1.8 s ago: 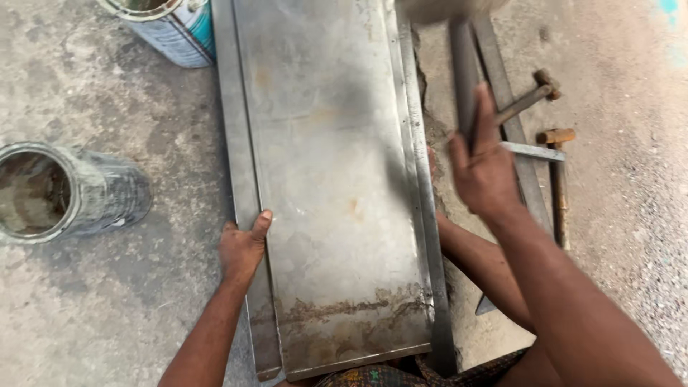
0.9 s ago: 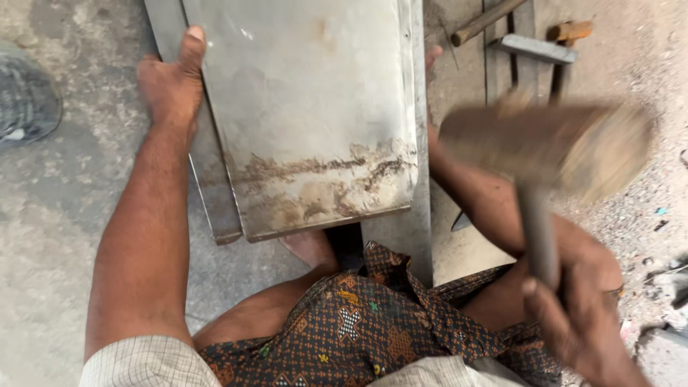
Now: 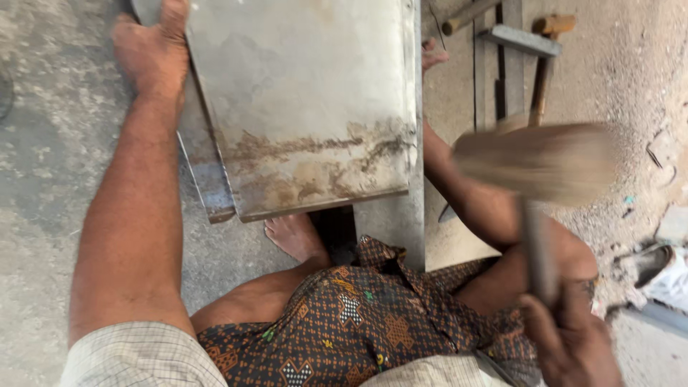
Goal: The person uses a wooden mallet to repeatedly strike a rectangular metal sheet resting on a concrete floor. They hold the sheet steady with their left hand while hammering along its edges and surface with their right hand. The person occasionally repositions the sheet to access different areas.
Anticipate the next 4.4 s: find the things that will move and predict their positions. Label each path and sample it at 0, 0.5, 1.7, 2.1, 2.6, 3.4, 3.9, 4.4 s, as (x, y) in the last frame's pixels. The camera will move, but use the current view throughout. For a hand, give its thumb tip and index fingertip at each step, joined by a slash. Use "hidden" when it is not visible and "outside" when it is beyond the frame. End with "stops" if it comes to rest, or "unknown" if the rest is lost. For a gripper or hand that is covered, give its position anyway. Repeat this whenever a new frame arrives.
rectangular metal sheet: (296, 48) (294, 44) (284, 40) outside outside outside (236, 13) (233, 8)
wooden mallet: (534, 210) (584, 211) (457, 249) (463, 214) outside outside outside outside
left hand: (183, 4)/(145, 14) outside outside (184, 3)/(144, 37) (139, 9)/(114, 44) (118, 115)/(101, 114) (108, 119)/(74, 143) (107, 145)/(98, 124)
right hand: (525, 302)/(544, 282) (539, 299)/(553, 286) (493, 297)/(505, 273) (491, 282)/(482, 263) outside outside outside outside

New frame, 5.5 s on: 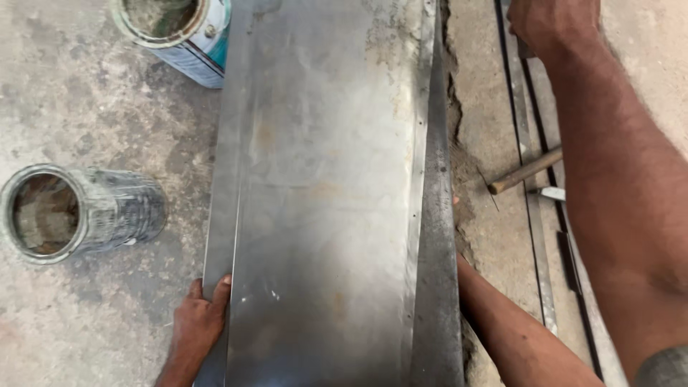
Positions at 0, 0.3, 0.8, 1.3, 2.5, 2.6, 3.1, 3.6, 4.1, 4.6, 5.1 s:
rectangular metal sheet: (323, 177) (321, 181) (326, 174) (329, 163) (336, 150) (338, 139) (330, 130) (323, 56) hidden hidden (138, 92)
wooden mallet: (523, 45) (502, 4) (499, 16) (503, 4) outside (488, 1) (540, 95) outside hidden outside outside
left hand: (217, 299)/(226, 274) (224, 297)/(233, 274) (239, 283)/(238, 273) (246, 261)/(237, 256) (260, 234)/(249, 227) (255, 223)/(240, 231) (243, 201)/(228, 210) (210, 154)/(144, 120) unknown
right hand: (469, 81)/(482, 61) (476, 70)/(489, 49) (491, 36)/(502, 19) (497, 35)/(505, 25) (481, 102)/(512, 51) (475, 115)/(505, 63) (518, 206)/(557, 159) outside outside (618, 230)/(651, 184) (505, 211)/(541, 187)

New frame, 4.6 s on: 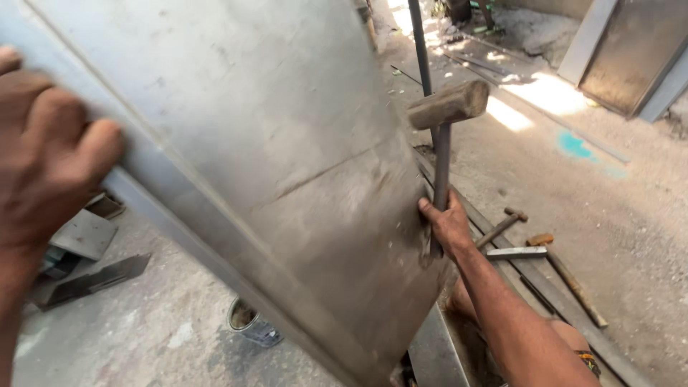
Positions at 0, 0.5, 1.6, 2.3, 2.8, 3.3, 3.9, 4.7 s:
rectangular metal sheet: (258, 161) (272, 213) (333, 249) stops
wooden mallet: (443, 140) (444, 177) (404, 184) (367, 156) (367, 160) (362, 187) (373, 201) (369, 196)
left hand: (123, 133)/(108, 148) (271, 284)/(262, 280) (295, 277)/(291, 288) (304, 275)/(288, 290) (304, 278)/(290, 296) (305, 280)/(288, 295) (302, 274)/(285, 289) (313, 288)/(281, 296)
right hand: (420, 203)/(432, 192) (410, 231)/(428, 222) (401, 236)/(416, 227) (374, 196)/(383, 184) (377, 197)/(384, 178) (379, 212)/(381, 190) (391, 228)/(392, 206) (394, 224)/(392, 199)

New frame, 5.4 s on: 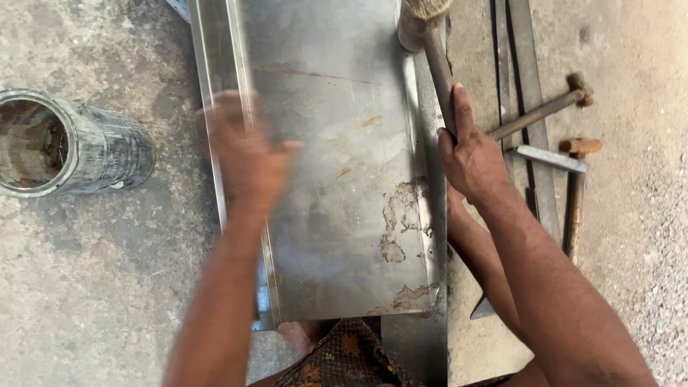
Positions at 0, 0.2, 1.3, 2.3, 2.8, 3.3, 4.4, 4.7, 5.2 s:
rectangular metal sheet: (317, 108) (317, 111) (312, 125) (310, 131) (310, 136) (306, 135) (313, 122) (313, 117) (314, 114)
wooden mallet: (434, 52) (436, 59) (450, 71) (447, 107) (450, 121) (472, 106) (436, 44) (436, 16) (467, 6)
left hand: (300, 148)/(256, 96) (390, 166)/(378, 99) (393, 173)/(379, 93) (391, 171)/(379, 92) (391, 168)/(377, 90) (391, 167)/(377, 90) (383, 165)/(380, 85) (386, 163)/(383, 77) (385, 162)/(383, 76)
right hand: (443, 134)/(468, 84) (442, 134)/(466, 84) (446, 148)/(465, 97) (464, 197)/(480, 151) (466, 203)/(483, 159) (468, 173)/(487, 134) (446, 120)/(466, 69) (446, 91)/(457, 42) (446, 66)/(470, 16)

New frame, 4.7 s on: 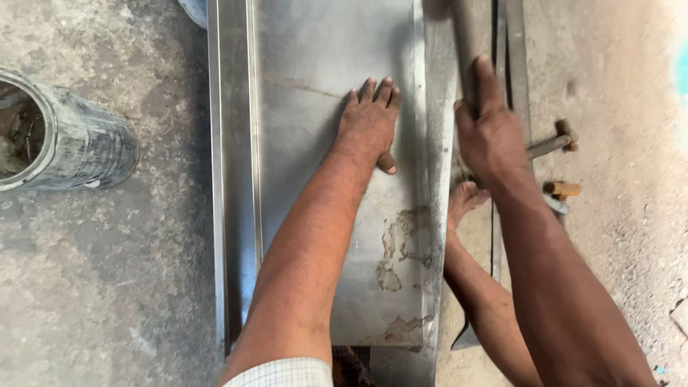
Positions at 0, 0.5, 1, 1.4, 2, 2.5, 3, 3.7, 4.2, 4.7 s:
rectangular metal sheet: (317, 118) (319, 115) (317, 117) (318, 118) (311, 124) (303, 143) (330, 164) (314, 143) (325, 144) (332, 134)
wooden mallet: (463, 32) (500, 27) (475, 20) (485, 21) (487, 63) (448, 156) (450, 161) (476, 174) (456, 175) (461, 169)
left hand: (388, 175)/(396, 85) (387, 174)/(396, 85) (386, 174)/(395, 85) (388, 173)/(395, 84) (382, 173)/(388, 84) (380, 163)/(383, 93) (264, 243)/(197, 230) (241, 204)/(184, 201) (251, 177)/(200, 174) (260, 157)/(209, 131)
right hand: (462, 110)/(481, 62) (467, 85)/(502, 38) (462, 60)/(488, 12) (465, 42)/(493, 5) (470, 109)/(497, 59) (456, 242)/(475, 200) (453, 227)/(476, 184) (470, 255)/(494, 220) (462, 251)/(478, 234) (484, 268)/(470, 238)

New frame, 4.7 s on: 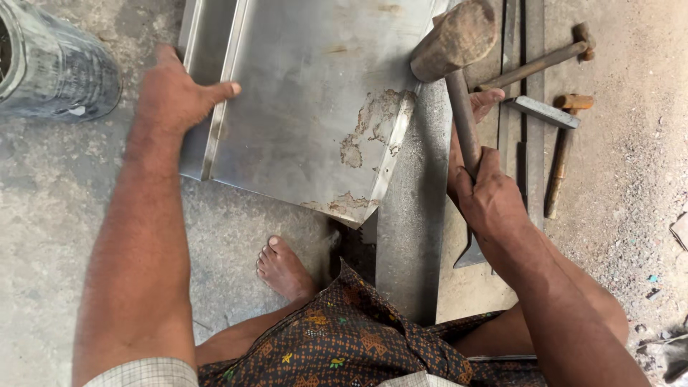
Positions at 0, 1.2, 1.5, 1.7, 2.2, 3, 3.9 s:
wooden mallet: (457, 86) (516, 62) (479, 70) (546, 87) (476, 44) (555, 15) (532, 107)
left hand: (232, 85)/(173, 57) (238, 89)/(192, 74) (237, 88)/(188, 73) (234, 85)/(186, 72) (237, 87)/(188, 71) (237, 84)/(190, 71) (243, 75)/(201, 60)
right hand: (483, 197)/(468, 165) (485, 164)/(508, 151) (481, 174)/(498, 165) (482, 175)/(511, 156) (482, 152)/(496, 144) (494, 124)/(512, 111) (484, 219)/(496, 220)

